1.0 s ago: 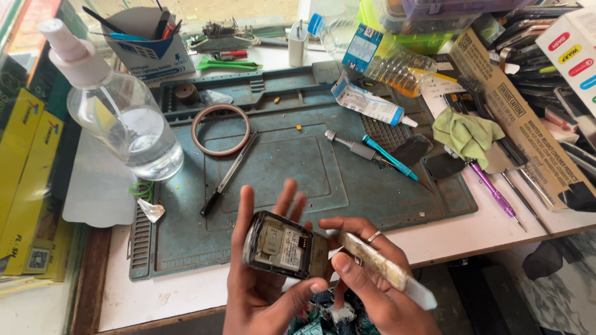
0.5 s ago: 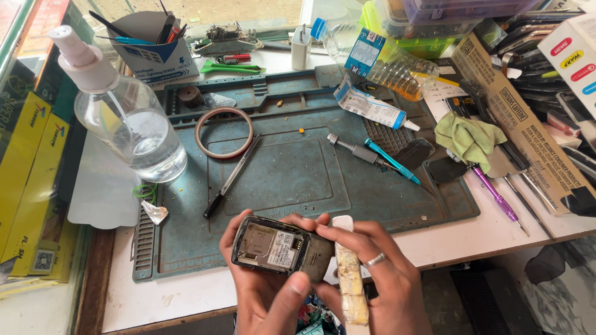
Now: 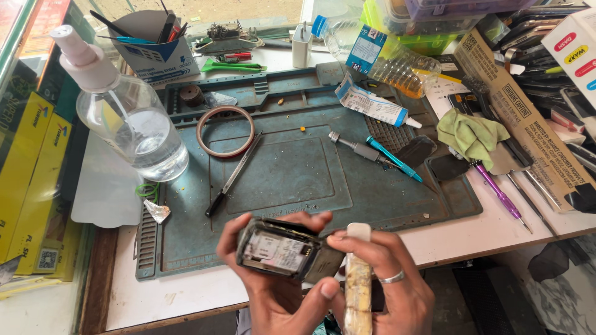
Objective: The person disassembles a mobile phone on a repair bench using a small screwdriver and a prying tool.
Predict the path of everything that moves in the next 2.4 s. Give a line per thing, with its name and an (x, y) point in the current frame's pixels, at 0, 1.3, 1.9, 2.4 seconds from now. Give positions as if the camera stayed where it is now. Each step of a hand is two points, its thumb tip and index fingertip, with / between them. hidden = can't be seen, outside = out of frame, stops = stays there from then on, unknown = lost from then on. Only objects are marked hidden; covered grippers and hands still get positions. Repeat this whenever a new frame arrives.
small black mobile phone: (288, 251) (296, 257) (302, 253) (305, 252)
flat tape-wrapped prying tool: (359, 284) (396, 309) (372, 310) (401, 264)
left hand: (331, 275)/(251, 213) (273, 245)/(280, 230) (277, 239)/(288, 229) (270, 229)/(292, 229)
right hand: (322, 279)/(339, 238) (372, 295)/(372, 275) (351, 294)/(357, 285) (360, 266)/(363, 263)

